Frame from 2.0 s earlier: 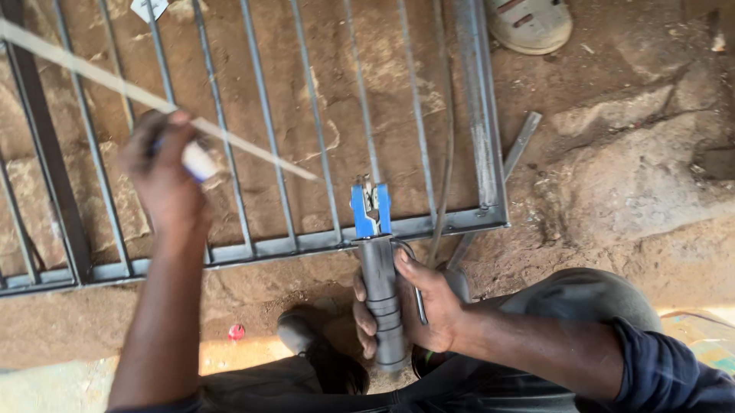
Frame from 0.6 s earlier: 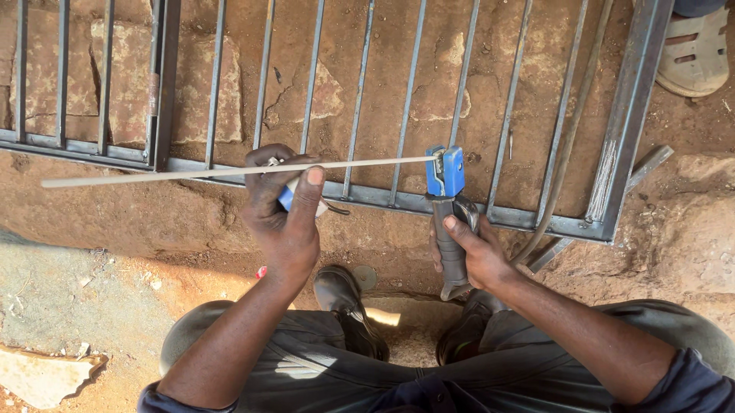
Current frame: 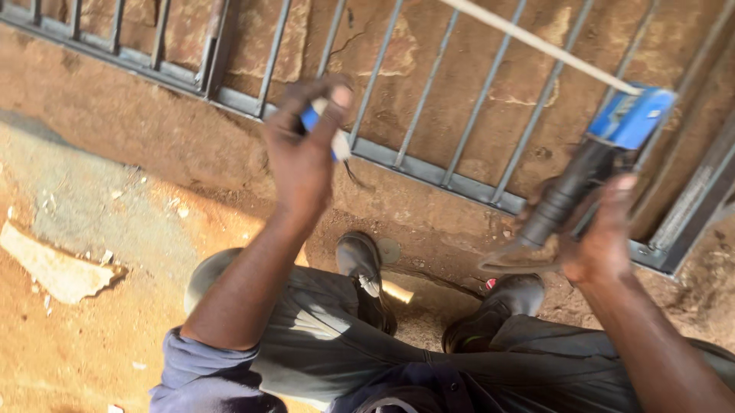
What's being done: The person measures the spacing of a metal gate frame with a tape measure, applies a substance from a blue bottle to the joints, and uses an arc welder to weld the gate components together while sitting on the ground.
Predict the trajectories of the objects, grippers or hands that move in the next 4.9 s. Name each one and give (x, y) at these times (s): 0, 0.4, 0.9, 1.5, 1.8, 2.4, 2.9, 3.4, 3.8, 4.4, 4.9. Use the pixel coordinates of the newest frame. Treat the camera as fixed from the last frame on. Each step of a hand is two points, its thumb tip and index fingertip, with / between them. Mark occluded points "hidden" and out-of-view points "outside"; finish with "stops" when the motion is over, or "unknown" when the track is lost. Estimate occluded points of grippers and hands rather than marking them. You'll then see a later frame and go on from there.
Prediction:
blue and black electrode holder: (591, 166) (545, 174) (453, 184) (480, 165) (467, 159) (441, 177) (445, 163) (438, 175) (436, 174) (439, 178) (449, 174)
welding rod: (534, 41) (430, 79) (347, 138) (369, 122) (350, 103) (332, 132) (337, 118) (329, 130) (328, 130) (334, 129) (345, 123)
blue and white tape measure: (325, 128) (75, 108) (110, 84) (127, 82) (133, 80) stops
left hand: (337, 99)/(334, 86) (82, 68)/(79, 75) (112, 52)/(99, 55) (130, 52)/(123, 67) (134, 50)/(130, 65) (137, 51)/(128, 65) (136, 50)/(121, 57) (133, 47)/(123, 54) (130, 46)/(124, 54) (135, 46)/(124, 50) (137, 44)/(128, 52)
right hand: (626, 174)/(565, 160) (522, 206)/(531, 156) (438, 227)/(441, 170) (473, 193)/(470, 163) (455, 187)/(454, 149) (426, 220)/(427, 163) (434, 189)/(434, 157) (424, 215)/(427, 161) (420, 217)/(425, 161) (427, 209)/(430, 165) (438, 191)/(443, 171)

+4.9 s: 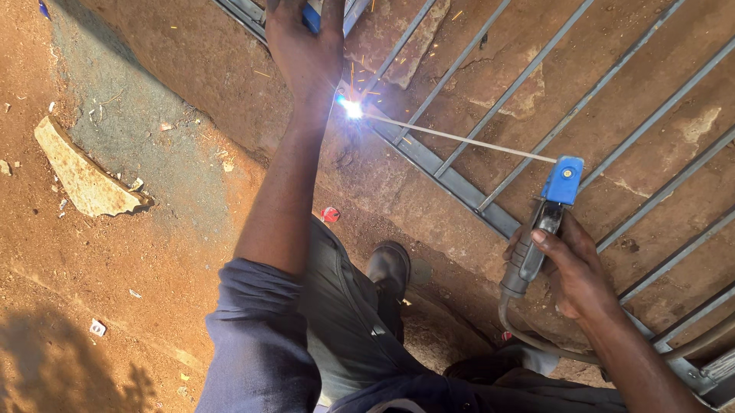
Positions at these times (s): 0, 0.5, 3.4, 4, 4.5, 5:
blue and black electrode holder: (544, 223) (544, 222) (586, 235) (589, 228) (590, 220) (581, 208)
welding rod: (461, 138) (459, 139) (486, 157) (488, 153) (489, 146) (485, 139)
blue and white tape measure: (310, 17) (312, 20) hidden hidden (371, 34) (376, 30)
right hand: (534, 234)/(533, 216) (541, 223)/(532, 209) (557, 269)/(572, 223) (564, 258)/(575, 219) (575, 233)/(573, 218) (573, 210)/(568, 197)

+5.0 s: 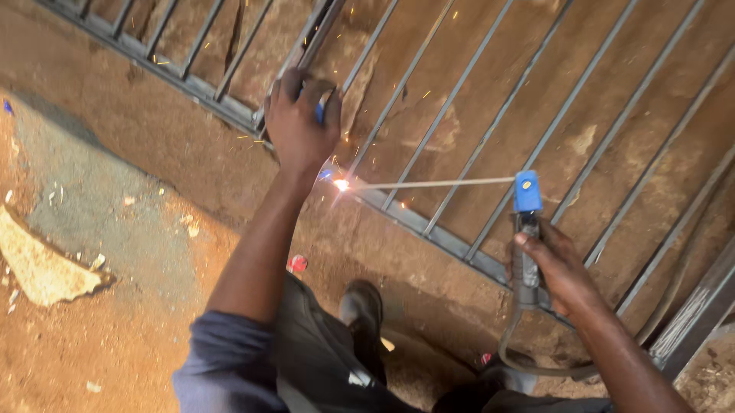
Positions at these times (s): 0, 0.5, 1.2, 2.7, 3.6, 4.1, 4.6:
blue and black electrode holder: (527, 233) (524, 222) (516, 233) (561, 282) (495, 324) (504, 313) (513, 307)
welding rod: (434, 184) (429, 170) (441, 180) (470, 220) (435, 251) (439, 239) (449, 233)
blue and white tape measure: (322, 109) (319, 104) (344, 108) (348, 100) (370, 101) stops
left hand: (337, 97)/(332, 91) (335, 89)/(330, 81) (355, 100)/(350, 96) (367, 108)/(369, 99) (386, 112)/(387, 102) (389, 114)/(387, 106) (387, 118)/(385, 112)
right hand: (519, 236)/(515, 224) (512, 220)/(508, 217) (509, 229)/(506, 218) (541, 324)/(551, 283) (467, 351)/(493, 309) (479, 342)/(490, 305) (492, 319)/(502, 289)

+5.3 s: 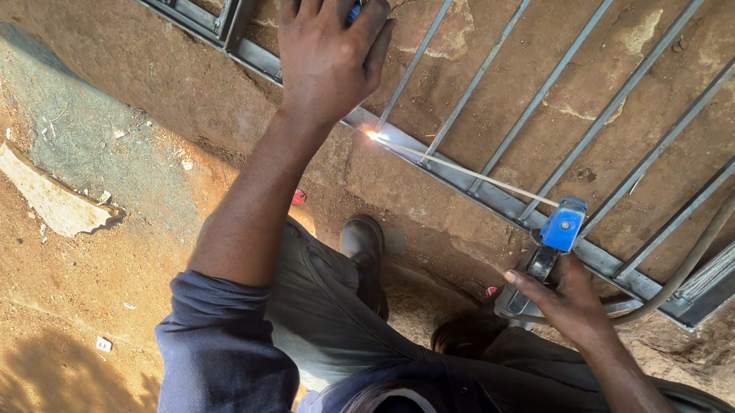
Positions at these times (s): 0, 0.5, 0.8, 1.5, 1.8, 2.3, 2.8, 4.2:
blue and black electrode holder: (544, 256) (549, 260) (553, 259) (554, 260) (551, 262) (560, 250) (603, 208) (689, 255)
welding rod: (469, 172) (475, 170) (479, 169) (478, 171) (476, 172) (488, 166) (522, 159) (616, 124)
blue and white tape measure: (354, 11) (356, 14) (355, 15) (357, 20) (353, 24) (372, 19) hidden (366, 36)
left hand: (378, 29)/(379, 9) (379, 31)/(379, 16) (381, 31)/(378, 21) (380, 35)/(379, 26) (379, 38)/(378, 29) (381, 46)/(385, 16) (390, 47)/(396, 19) (392, 44)/(391, 34)
right hand: (510, 276)/(529, 247) (529, 261)/(532, 241) (542, 251)/(536, 240) (544, 252)/(536, 243) (542, 254)/(534, 244) (546, 242)/(536, 231) (528, 224)/(515, 219) (665, 259)/(668, 228)

